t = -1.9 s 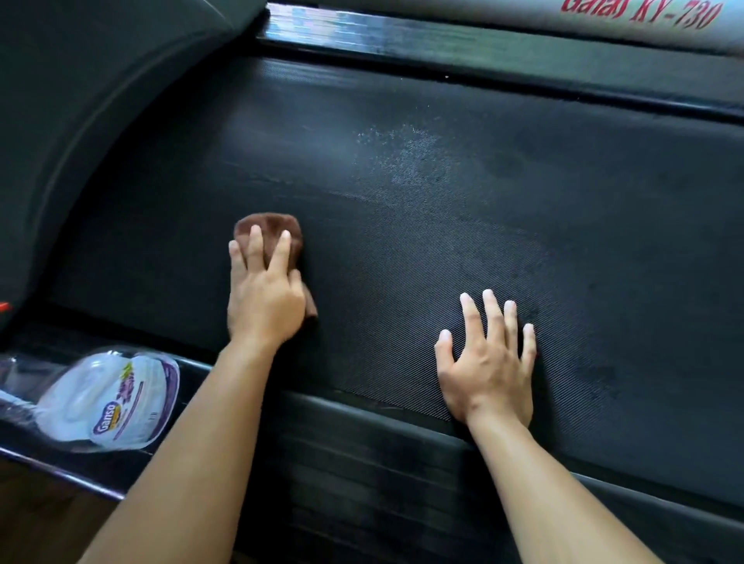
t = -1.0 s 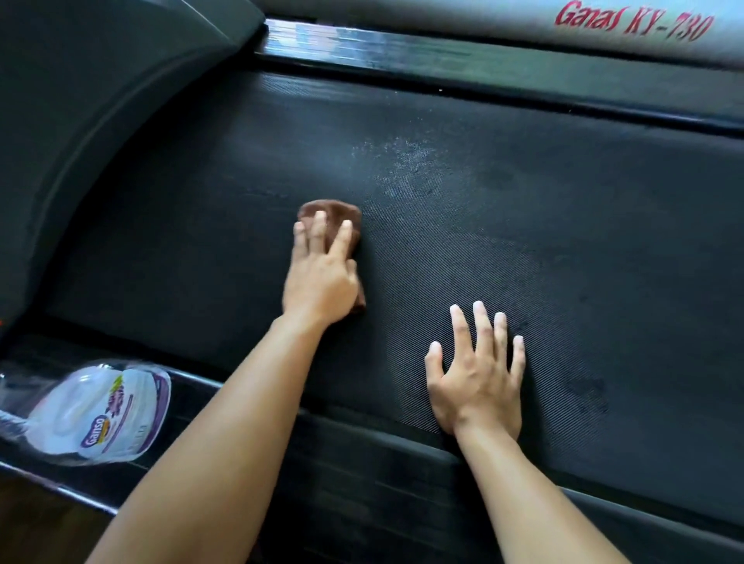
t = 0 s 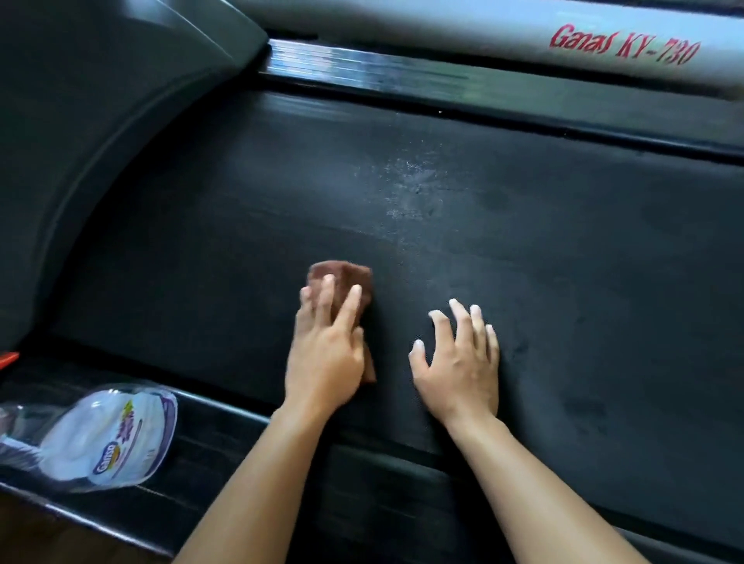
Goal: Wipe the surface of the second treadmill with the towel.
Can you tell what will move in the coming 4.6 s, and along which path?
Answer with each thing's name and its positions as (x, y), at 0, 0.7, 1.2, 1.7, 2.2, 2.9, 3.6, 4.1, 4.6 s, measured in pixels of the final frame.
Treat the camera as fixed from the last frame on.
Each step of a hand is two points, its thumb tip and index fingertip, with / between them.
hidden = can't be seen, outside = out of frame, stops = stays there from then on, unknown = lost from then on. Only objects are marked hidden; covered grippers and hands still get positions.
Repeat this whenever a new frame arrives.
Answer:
brown towel: (343, 295) (137, 250) (284, 252) (164, 227) (232, 296) (290, 238) (365, 246) (321, 283) (491, 309)
left hand: (354, 327)/(352, 285) (207, 250)/(134, 236) (303, 274)/(286, 237) (226, 242)/(166, 215) (255, 321)/(233, 290) (308, 266)/(294, 227) (374, 277)/(367, 236) (335, 313)/(326, 276) (484, 353)/(492, 313)
right hand: (421, 344)/(435, 320) (352, 294)/(357, 264) (353, 294)/(358, 264) (354, 294)/(359, 265) (353, 295)/(360, 263) (354, 294)/(359, 263) (447, 311)/(450, 284) (522, 346)/(539, 312) (522, 346)/(538, 313)

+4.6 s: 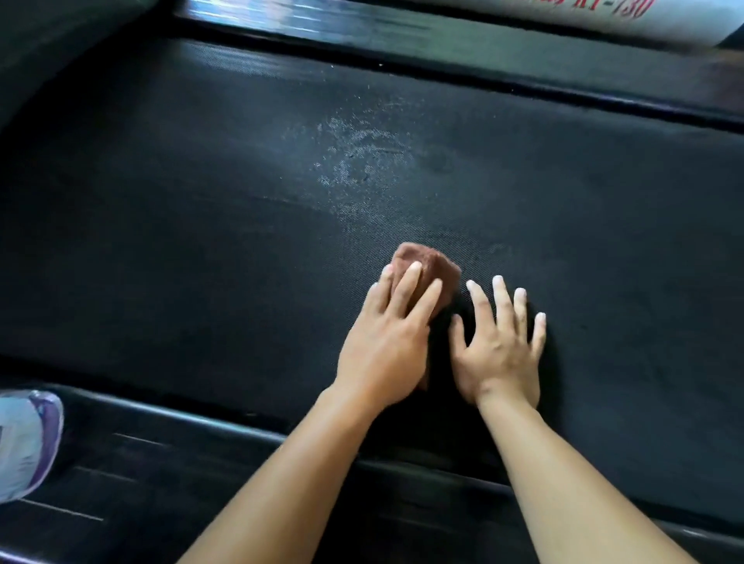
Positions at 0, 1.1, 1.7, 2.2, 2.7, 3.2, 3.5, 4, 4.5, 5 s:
brown towel: (424, 283) (283, 284) (384, 307) (377, 219) (395, 330) (537, 265) (491, 345) (514, 267) (394, 304) (558, 306)
left hand: (417, 329)/(427, 287) (292, 324)/(291, 280) (381, 357)/(387, 310) (390, 250)/(381, 208) (403, 375)/(401, 327) (541, 305)/(545, 258) (495, 396)/(493, 345) (521, 310)/(519, 262) (404, 344)/(397, 299) (557, 354)/(563, 303)
right hand: (458, 319)/(476, 284) (459, 318)/(475, 284) (459, 319)/(476, 284) (473, 317)/(484, 287) (603, 383)/(621, 346) (603, 377)/(621, 342) stops

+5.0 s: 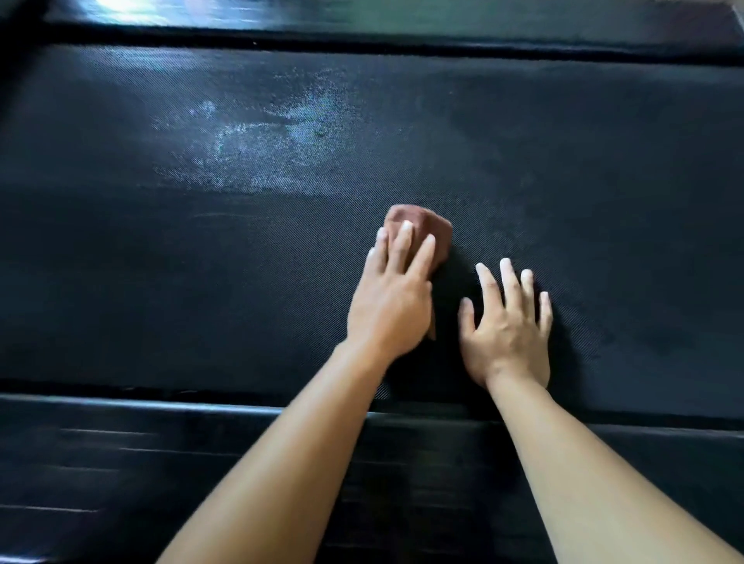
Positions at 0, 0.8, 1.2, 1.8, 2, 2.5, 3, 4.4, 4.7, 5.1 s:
brown towel: (417, 243) (387, 214) (327, 283) (413, 245) (371, 290) (379, 225) (383, 221) (499, 301) (385, 258) (517, 233)
left hand: (422, 288)/(423, 239) (396, 247)/(392, 201) (333, 326)/(332, 283) (411, 286)/(416, 243) (369, 338)/(374, 292) (378, 263)/(386, 216) (405, 232)/(391, 195) (508, 325)/(507, 283) (397, 269)/(385, 230) (531, 250)/(525, 208)
right hand: (470, 301)/(486, 267) (469, 301)/(486, 267) (470, 300)/(486, 267) (470, 301)/(485, 266) (469, 300)/(485, 266) (470, 300)/(485, 266) (470, 302)/(485, 266) (602, 307)/(617, 278) stops

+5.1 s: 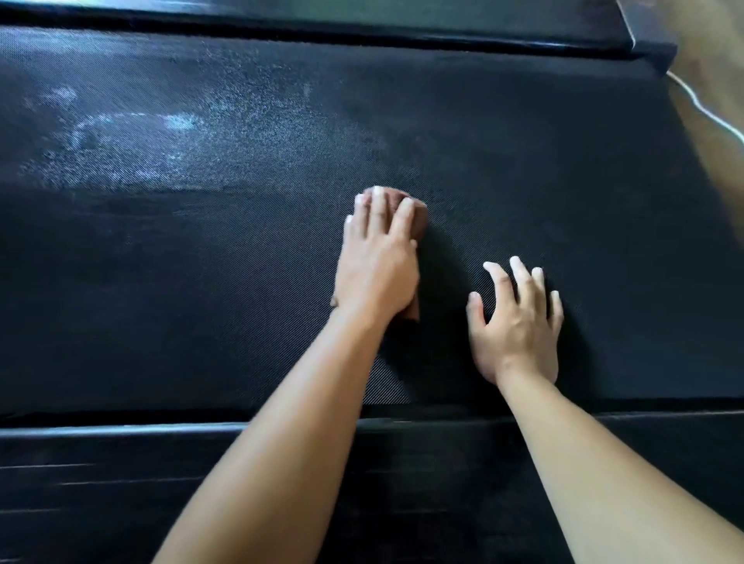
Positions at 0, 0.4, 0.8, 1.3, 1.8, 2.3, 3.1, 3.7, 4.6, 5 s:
brown towel: (394, 226) (347, 302) (293, 224) (351, 307) (341, 200) (351, 292) (408, 294) (412, 224) (421, 235) (348, 285)
left hand: (408, 243)/(401, 200) (355, 324)/(350, 283) (311, 237)/(293, 201) (360, 326)/(351, 286) (358, 214)/(342, 176) (362, 311)/(356, 271) (411, 320)/(411, 279) (423, 241)/(418, 199) (428, 256)/(431, 213) (351, 306)/(352, 264)

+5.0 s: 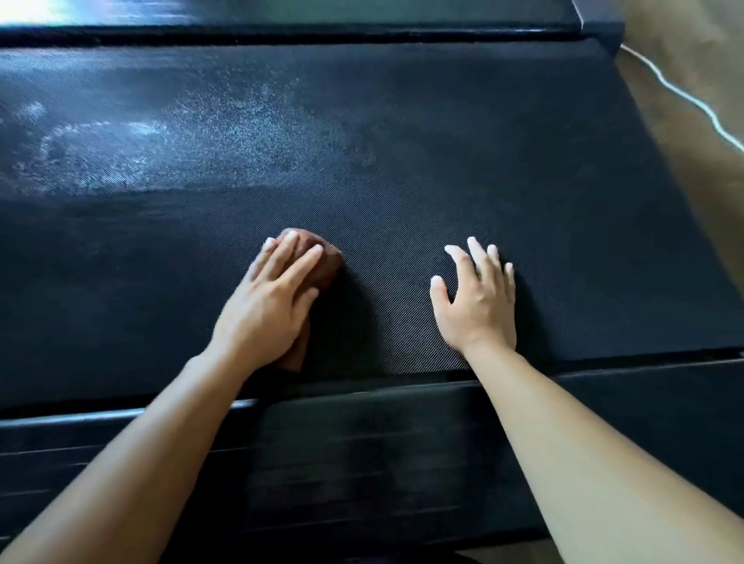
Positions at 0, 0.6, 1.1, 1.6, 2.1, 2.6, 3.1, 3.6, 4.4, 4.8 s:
brown towel: (307, 270) (475, 228) (351, 263) (506, 244) (434, 215) (495, 263) (470, 196) (445, 259) (497, 271) (448, 201)
left hand: (310, 289)/(311, 250) (483, 246)/(484, 208) (359, 278)/(352, 237) (511, 265)/(516, 229) (444, 223)/(436, 185) (501, 283)/(501, 245) (482, 209)/(476, 172) (453, 273)/(450, 237) (502, 290)/(501, 255) (461, 210)/(456, 171)
right hand: (436, 279)/(449, 250) (566, 273)/(584, 245) (563, 273)/(584, 244) (563, 272)/(584, 239) stops

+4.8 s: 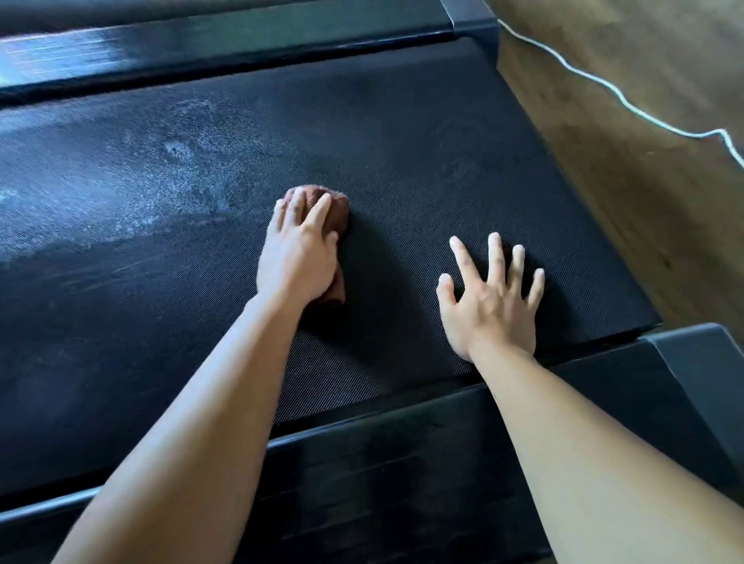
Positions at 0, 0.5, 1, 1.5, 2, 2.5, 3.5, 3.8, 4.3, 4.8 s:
brown towel: (319, 223) (379, 275) (354, 246) (447, 223) (516, 290) (407, 213) (532, 198) (600, 263) (531, 288) (583, 298)
left hand: (332, 230)/(322, 191) (383, 295)/(387, 254) (364, 256)/(355, 215) (460, 232)/(451, 194) (523, 312)/(528, 271) (417, 216)/(411, 179) (539, 203)/(551, 168) (604, 279)/(635, 248) (534, 301)/(558, 271) (585, 318)/(617, 277)
right hand: (446, 277)/(460, 239) (446, 277)/(459, 239) (489, 285)/(502, 252) (616, 334)/(636, 298) (619, 332)/(640, 293) (623, 331)/(642, 290) (620, 331)/(663, 296) stops

